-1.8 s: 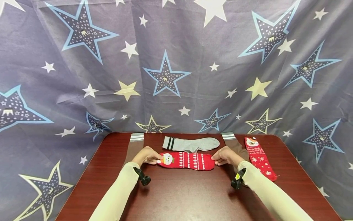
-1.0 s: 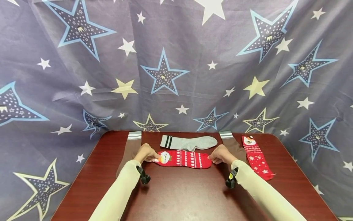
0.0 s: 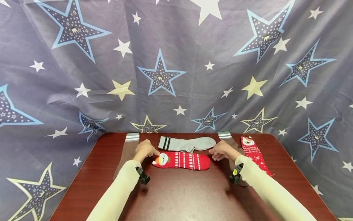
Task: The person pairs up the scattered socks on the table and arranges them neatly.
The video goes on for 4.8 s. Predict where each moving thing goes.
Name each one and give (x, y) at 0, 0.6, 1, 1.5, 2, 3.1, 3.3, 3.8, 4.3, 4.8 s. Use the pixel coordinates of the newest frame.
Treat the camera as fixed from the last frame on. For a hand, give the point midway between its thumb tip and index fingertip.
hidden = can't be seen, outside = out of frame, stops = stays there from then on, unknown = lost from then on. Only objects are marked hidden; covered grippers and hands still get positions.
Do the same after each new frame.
left hand: (153, 153) (199, 140) (224, 146) (237, 153) (238, 154) (238, 153) (239, 154) (242, 155) (243, 155) (245, 149)
right hand: (205, 153) (229, 136) (246, 138) (256, 144) (258, 149) (255, 156) (255, 154) (254, 158) (255, 163) (253, 166)

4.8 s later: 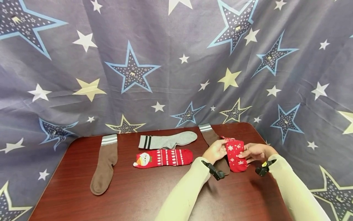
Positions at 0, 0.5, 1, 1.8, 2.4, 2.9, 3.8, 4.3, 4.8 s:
red Christmas sock with snowflakes: (235, 152) (232, 147) (227, 142) (209, 136) (203, 136) (198, 136) (189, 134) (185, 134) (184, 134)
left hand: (225, 140) (222, 135) (215, 131) (194, 125) (186, 127) (179, 130) (169, 130) (163, 132) (159, 134)
right hand: (232, 156) (231, 154) (226, 146) (215, 145) (211, 144) (209, 144) (204, 141) (201, 136) (199, 132)

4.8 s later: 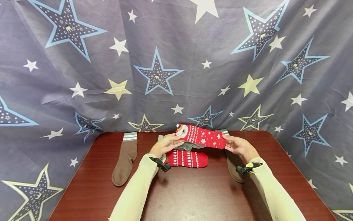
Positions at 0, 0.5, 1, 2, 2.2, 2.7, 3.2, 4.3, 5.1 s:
red Christmas sock with snowflakes: (201, 136) (196, 136) (193, 137) (185, 139) (184, 139) (183, 143) (181, 146) (180, 154) (181, 157)
left hand: (177, 135) (170, 135) (167, 136) (158, 137) (157, 138) (155, 140) (152, 144) (150, 151) (152, 153)
right hand: (217, 136) (213, 136) (209, 135) (202, 134) (200, 134) (198, 137) (198, 140) (198, 148) (198, 150)

